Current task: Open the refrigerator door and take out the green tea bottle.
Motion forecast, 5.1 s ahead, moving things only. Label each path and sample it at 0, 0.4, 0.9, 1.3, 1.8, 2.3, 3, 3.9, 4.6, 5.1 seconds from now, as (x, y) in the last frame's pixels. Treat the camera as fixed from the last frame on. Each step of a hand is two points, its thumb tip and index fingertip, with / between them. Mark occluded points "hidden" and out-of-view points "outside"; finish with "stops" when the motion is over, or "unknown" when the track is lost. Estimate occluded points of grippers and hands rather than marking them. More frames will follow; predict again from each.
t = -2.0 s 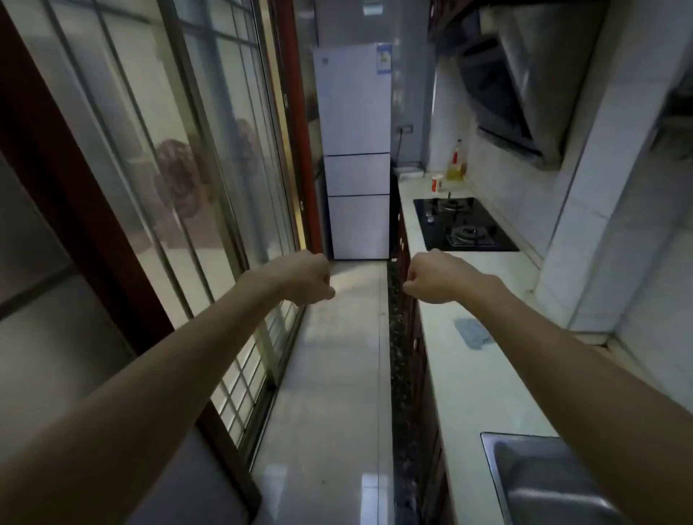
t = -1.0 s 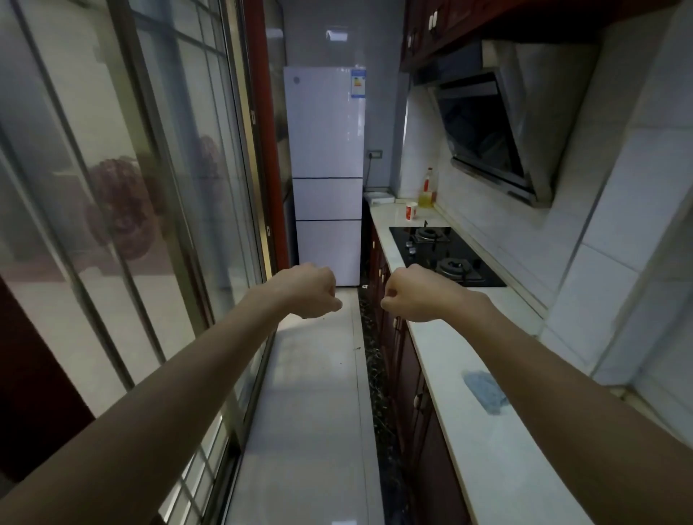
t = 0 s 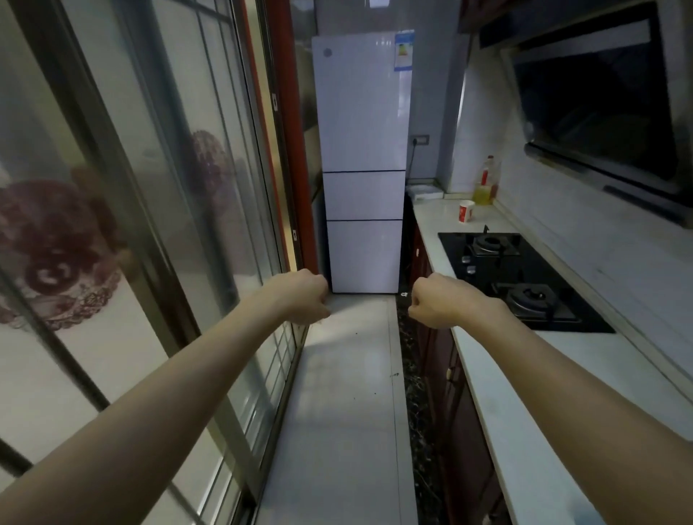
upper refrigerator door: (364, 103) (364, 103) (364, 103) (364, 103) (364, 103) (364, 103) (364, 103) (364, 103) (343, 104) (350, 103)
left hand: (331, 309)/(319, 306) (325, 269)/(315, 271) (332, 246)/(324, 248) (355, 227)/(346, 228) (365, 229)/(357, 231) (356, 213)/(350, 215) (358, 194)/(352, 198) (345, 178)/(341, 182) (332, 159)/(324, 155) (326, 155)/(325, 154)
right hand: (418, 304)/(427, 314) (382, 266)/(389, 273) (380, 245)/(387, 251) (395, 221)/(400, 228) (395, 225)/(400, 230) (383, 209)/(387, 215) (380, 189)/(384, 194) (363, 172)/(366, 169) (325, 141)/(323, 141) (320, 139)/(321, 139)

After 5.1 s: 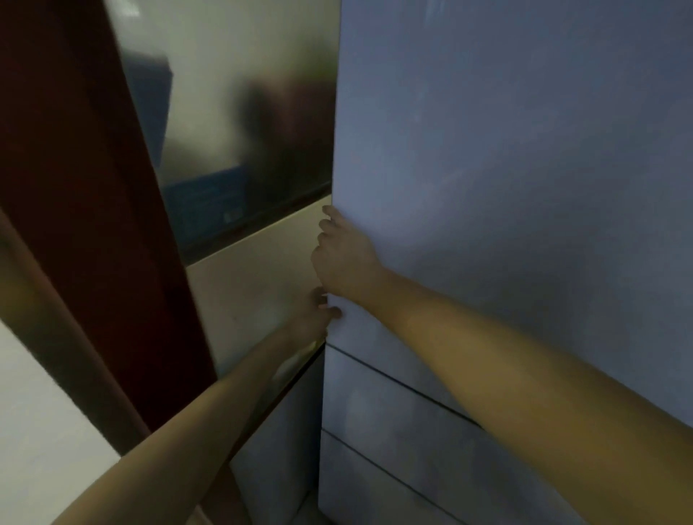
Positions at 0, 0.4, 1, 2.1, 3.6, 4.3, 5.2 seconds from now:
upper refrigerator door: (514, 211) (460, 213) (457, 265) (662, 333) outside stops
left hand: (334, 315)/(340, 304) (339, 321)/(334, 307) (278, 361)/(285, 371) outside outside (500, 519)/(509, 512) (613, 267)/(603, 244)
right hand: (321, 262)/(333, 258) (329, 285)/(335, 261) (271, 321)/(288, 316) outside unknown

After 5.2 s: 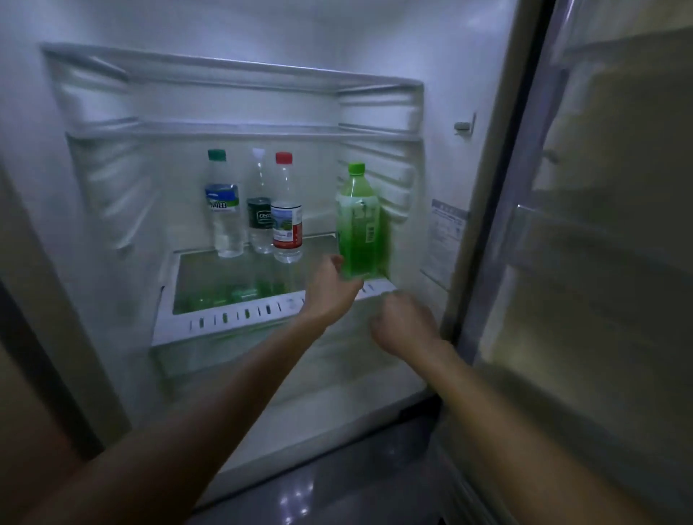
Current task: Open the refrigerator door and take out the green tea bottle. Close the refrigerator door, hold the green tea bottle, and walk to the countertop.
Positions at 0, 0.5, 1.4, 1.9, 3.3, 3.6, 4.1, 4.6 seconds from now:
upper refrigerator door: (601, 271) (601, 271) (601, 271) (601, 271) (601, 271) (594, 333) (643, 367) (675, 377)
green tea bottle: (357, 225) (357, 221) (342, 229) (343, 241) outside outside outside hidden
green bottle cap: (356, 169) (357, 167) (343, 169) (345, 175) outside outside hidden hidden
left hand: (360, 280)/(341, 261) (375, 243)/(341, 235) (366, 245)/(329, 226) (366, 258)/(324, 236) outside outside unknown
right hand: (379, 315)/(382, 305) (359, 267)/(370, 249) (365, 285)/(363, 276) (375, 328)/(366, 315) outside outside unknown

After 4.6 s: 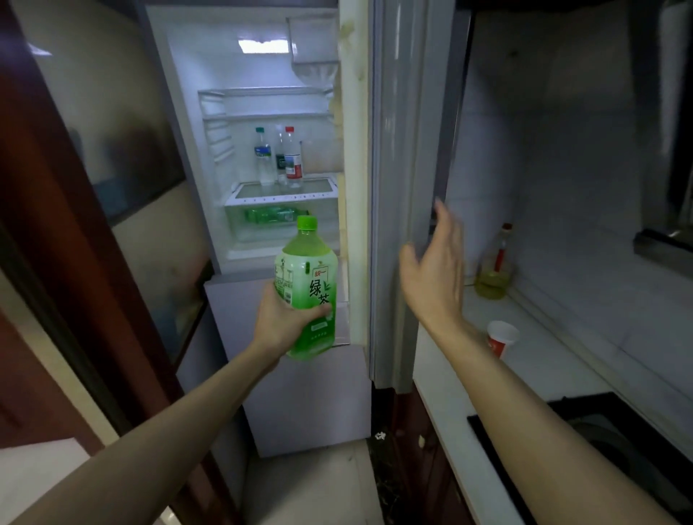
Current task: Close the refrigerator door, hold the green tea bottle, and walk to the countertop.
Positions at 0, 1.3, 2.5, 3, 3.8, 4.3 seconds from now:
upper refrigerator door: (390, 195) (303, 154) (286, 163) (305, 181) stops
green tea bottle: (306, 290) (160, 286) (205, 259) (219, 244) (345, 264) (419, 272)
green bottle cap: (306, 223) (146, 225) (195, 214) (215, 202) (358, 225) (437, 235)
left hand: (334, 310)/(300, 292) (183, 294)/(145, 282) (224, 262)/(201, 262) (235, 251)/(221, 249) (351, 278)/(347, 265) (426, 284)/(416, 270)
right hand: (411, 243)/(440, 197) (188, 231)/(209, 188) (243, 234)/(240, 218) (255, 232)/(260, 218) (373, 278)/(377, 270) (462, 301)/(466, 295)

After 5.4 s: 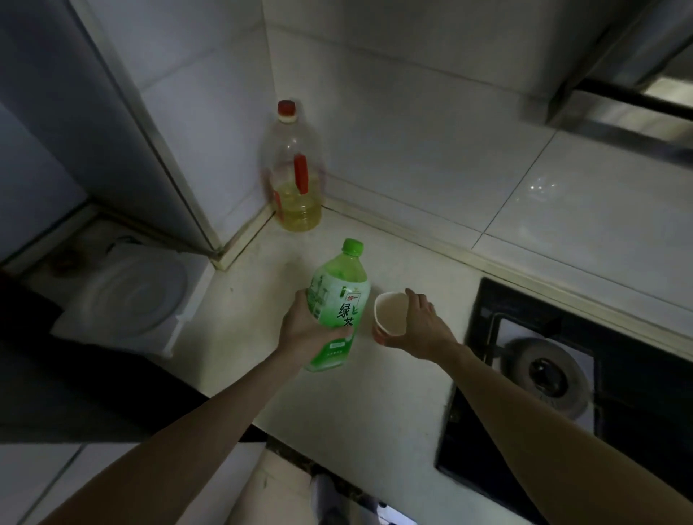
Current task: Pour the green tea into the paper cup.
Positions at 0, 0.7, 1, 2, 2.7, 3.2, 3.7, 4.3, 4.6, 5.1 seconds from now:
green tea bottle: (337, 308) (389, 290) (487, 336) outside outside outside outside outside outside outside
red and white paper cup: (391, 317) (443, 309) (537, 373) outside outside outside outside outside outside outside
green bottle cap: (353, 247) (421, 232) (543, 280) hidden hidden hidden hidden outside outside outside
left hand: (354, 333)/(322, 299) (403, 321)/(376, 281) (498, 377)/(469, 320) outside outside outside outside outside outside outside
right hand: (376, 339)/(408, 290) (429, 317)/(470, 279) (524, 377)/(572, 342) unknown

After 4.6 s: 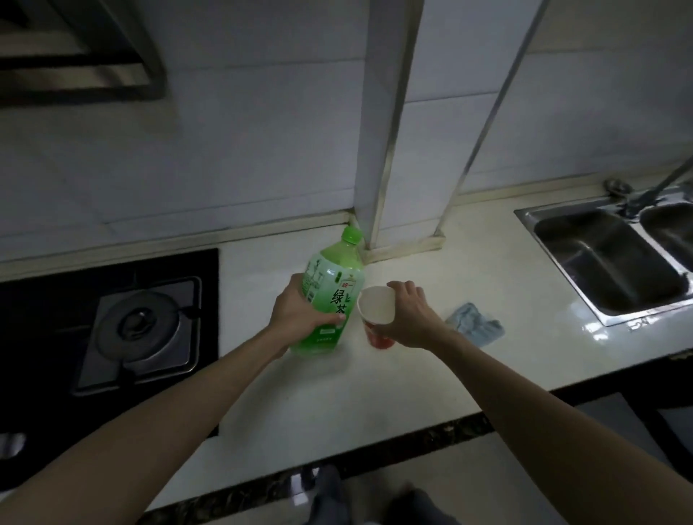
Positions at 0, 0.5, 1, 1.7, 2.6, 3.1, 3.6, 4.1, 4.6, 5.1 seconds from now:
green tea bottle: (330, 293) (351, 299) (381, 307) (369, 292) (381, 297) (385, 296) (384, 304) (383, 304) (387, 305) (392, 315)
red and white paper cup: (377, 315) (415, 304) (424, 313) stops
green bottle cap: (352, 235) (357, 239) (386, 248) hidden hidden (426, 235) (424, 234) (426, 233) (428, 244) (436, 250)
left hand: (346, 317)/(317, 283) (375, 317)/(334, 292) (404, 327)/(362, 301) (383, 324)/(353, 279) (392, 329)/(375, 282) (398, 329)/(378, 284) (399, 336)/(375, 292) (398, 334)/(374, 290) (403, 337)/(377, 290) (408, 345)/(382, 296)
right hand: (370, 329)/(389, 284) (411, 319)/(422, 274) (435, 335)/(428, 282) (389, 224)/(414, 253) (424, 212)/(451, 235) (416, 217)/(429, 235) (422, 235)/(415, 231) (422, 240)/(410, 231) (428, 229)/(425, 235) (435, 256)/(428, 246)

